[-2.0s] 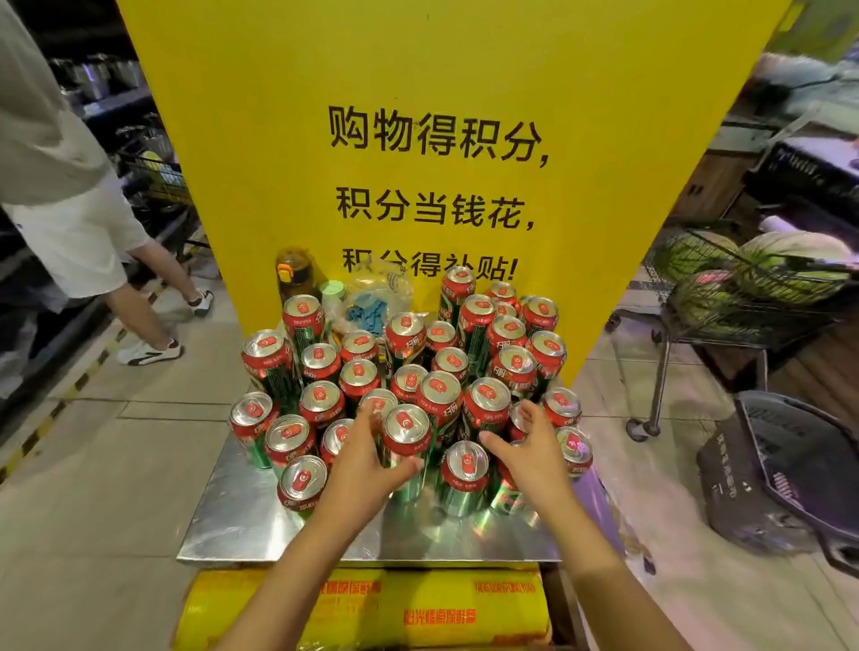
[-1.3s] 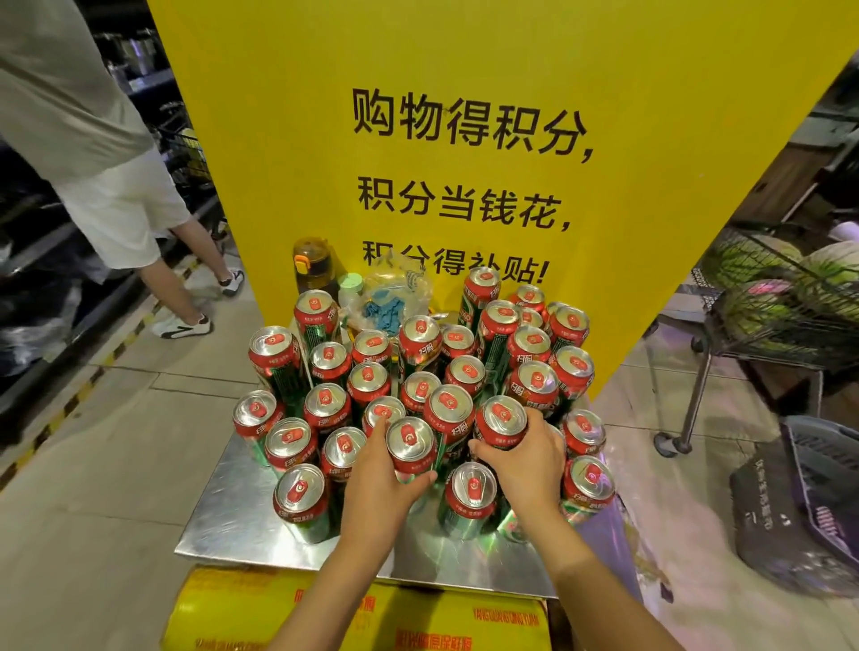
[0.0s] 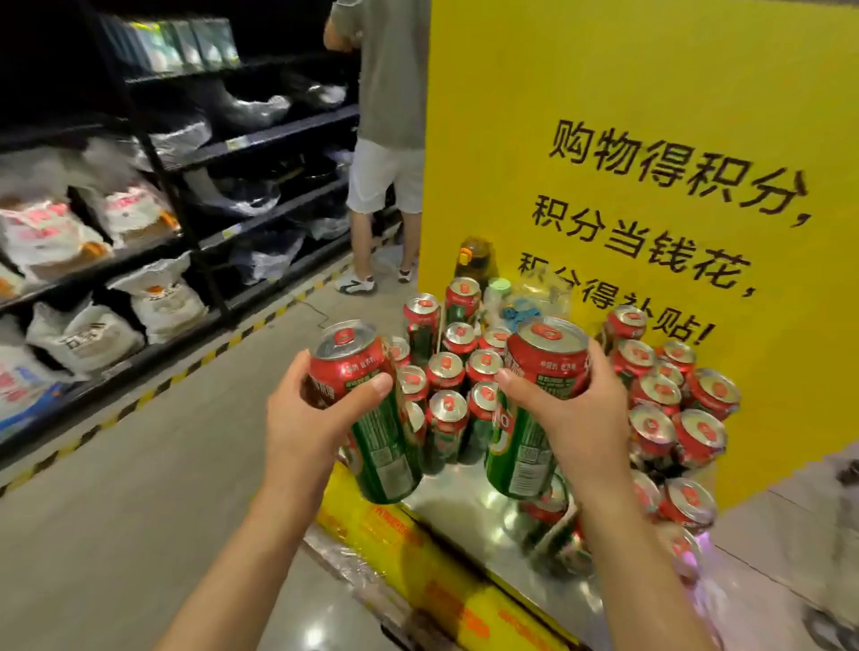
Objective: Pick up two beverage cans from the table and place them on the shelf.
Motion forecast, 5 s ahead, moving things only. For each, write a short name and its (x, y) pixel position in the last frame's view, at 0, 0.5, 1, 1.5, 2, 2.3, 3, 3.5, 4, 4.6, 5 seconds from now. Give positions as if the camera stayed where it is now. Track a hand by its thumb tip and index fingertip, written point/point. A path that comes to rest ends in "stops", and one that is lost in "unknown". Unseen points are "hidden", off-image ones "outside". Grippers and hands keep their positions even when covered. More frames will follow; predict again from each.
tall green and red beer can: (366, 412) outside outside outside outside outside outside outside outside outside outside
tall green and red beer can: (534, 408) (11, 462) outside outside outside outside outside outside outside outside outside
left hand: (394, 387)/(364, 349) outside outside outside outside outside outside outside outside outside outside
right hand: (492, 379)/(534, 337) outside/(5, 388) outside outside outside outside outside outside outside outside outside

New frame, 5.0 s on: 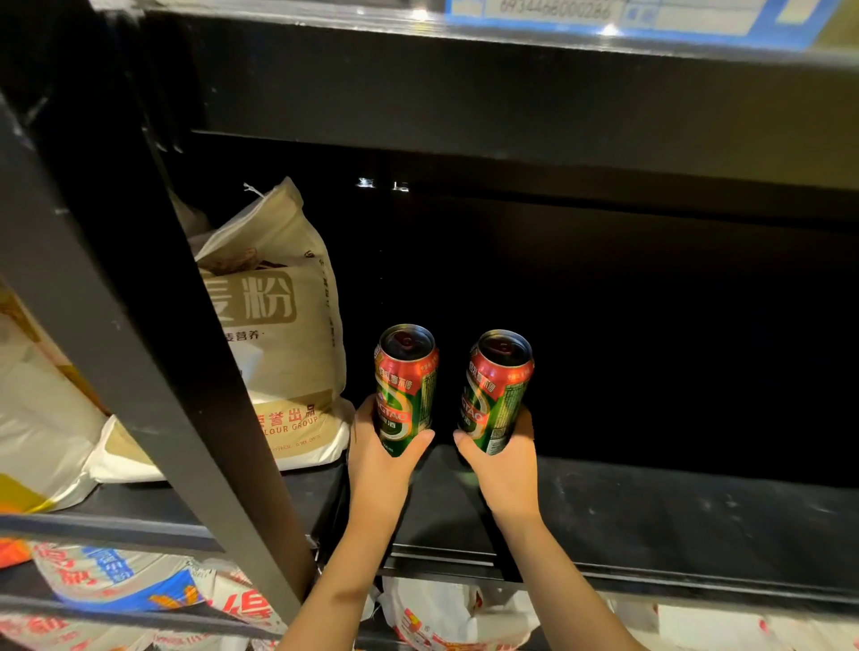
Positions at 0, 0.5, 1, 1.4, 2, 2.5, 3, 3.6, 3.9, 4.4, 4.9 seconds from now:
tall green and red beer can: (494, 392) (492, 393) (490, 394) (487, 393) (481, 394) (473, 389) (470, 387) (468, 395) (468, 395) hidden hidden
left hand: (430, 434)/(385, 393) (429, 436)/(384, 396) (426, 440)/(386, 395) (435, 439)/(389, 398) (433, 440)/(387, 399) (427, 441)/(395, 403) (423, 437)/(393, 396) (448, 516)/(439, 478) outside unknown
right hand: (451, 436)/(492, 406) (456, 439)/(490, 408) (450, 439)/(497, 405) (446, 442)/(489, 404) (450, 448)/(480, 406) (441, 440)/(475, 406) (437, 437)/(479, 403) (533, 551)/(552, 503) outside unknown

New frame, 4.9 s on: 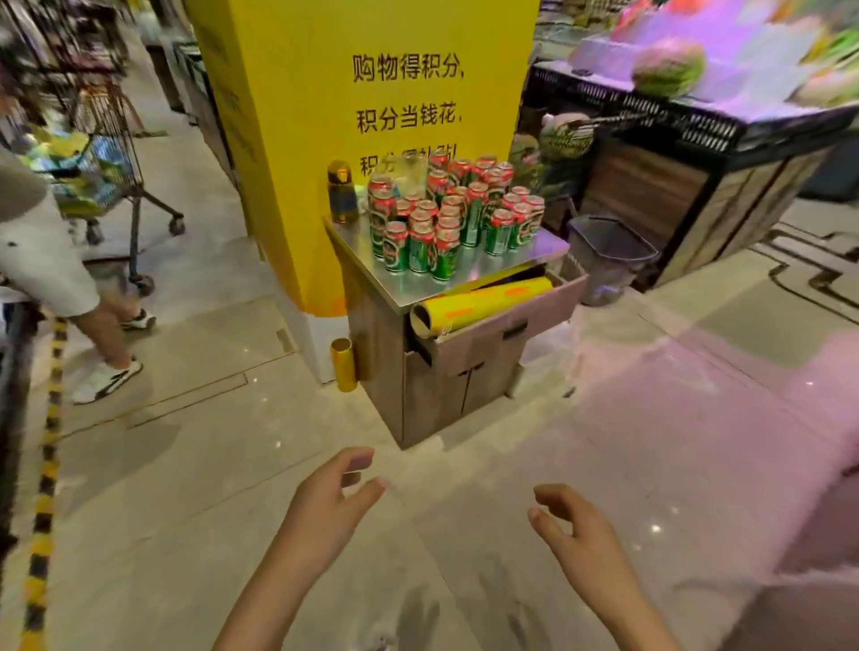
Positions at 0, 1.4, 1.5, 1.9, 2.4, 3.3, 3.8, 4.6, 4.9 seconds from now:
tall green and red beer can: (383, 223) (383, 223) (383, 223) (381, 223) (383, 216) (453, 166) (442, 262) outside hidden
tall green and red beer can: (474, 215) (474, 215) (474, 215) (475, 215) (477, 212) (493, 152) (436, 205) outside outside
left hand: (384, 478)/(379, 454) (404, 211)/(387, 210) (400, 209)/(377, 205) (401, 211)/(374, 199) (401, 204)/(382, 188) (482, 134)/(451, 128) (466, 204)/(421, 224) outside unknown
right hand: (527, 515)/(525, 498) (486, 198)/(490, 180) (480, 200)/(487, 179) (471, 210)/(473, 192) (471, 206)/(473, 192) (502, 136)/(484, 125) (450, 189)/(419, 177) outside outside

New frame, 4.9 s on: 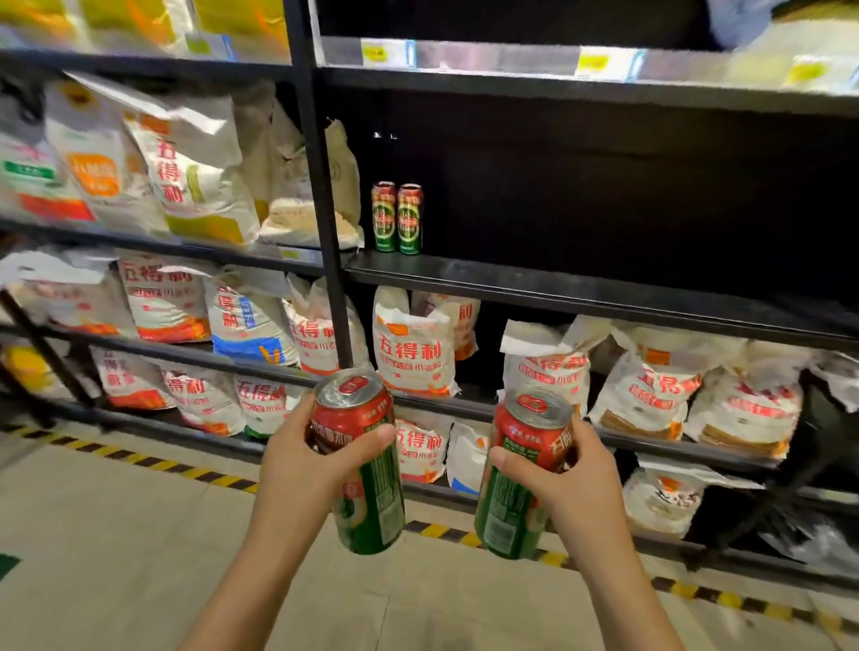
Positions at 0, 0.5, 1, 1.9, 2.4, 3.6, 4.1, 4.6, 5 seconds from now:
tall green and red beer can: (360, 462) (331, 297) (351, 214) (366, 198) (365, 192) (372, 218) (374, 217) stops
tall green and red beer can: (522, 472) (432, 313) (408, 238) (401, 209) (399, 211) (404, 224) stops
left hand: (389, 436)/(359, 388) (351, 294)/(327, 279) (373, 226)/(362, 211) (385, 209)/(370, 196) (387, 205)/(371, 195) (381, 255)/(371, 237) stops
right hand: (488, 456)/(526, 403) (413, 314)/(436, 287) (399, 245)/(423, 230) (390, 216)/(409, 208) (387, 218)/(410, 212) (393, 257)/(412, 242) stops

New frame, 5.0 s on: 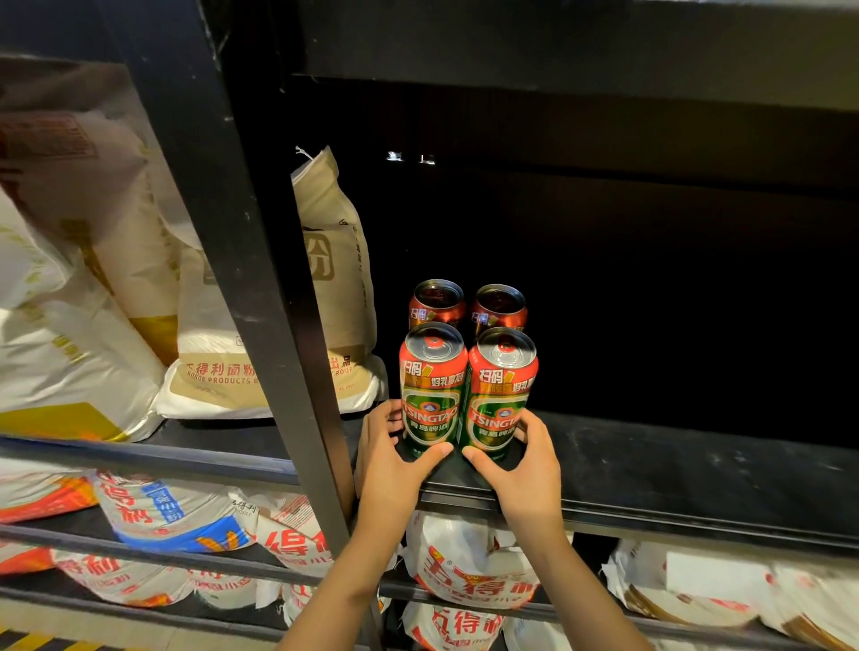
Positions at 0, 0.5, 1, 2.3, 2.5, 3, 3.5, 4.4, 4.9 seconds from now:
tall green and red beer can: (432, 389) (431, 394) (430, 406) stops
tall green and red beer can: (498, 393) (497, 396) (497, 412) stops
left hand: (449, 442)/(404, 400) (444, 453)/(407, 401) outside unknown
right hand: (465, 450)/(502, 407) (462, 455)/(502, 409) outside unknown

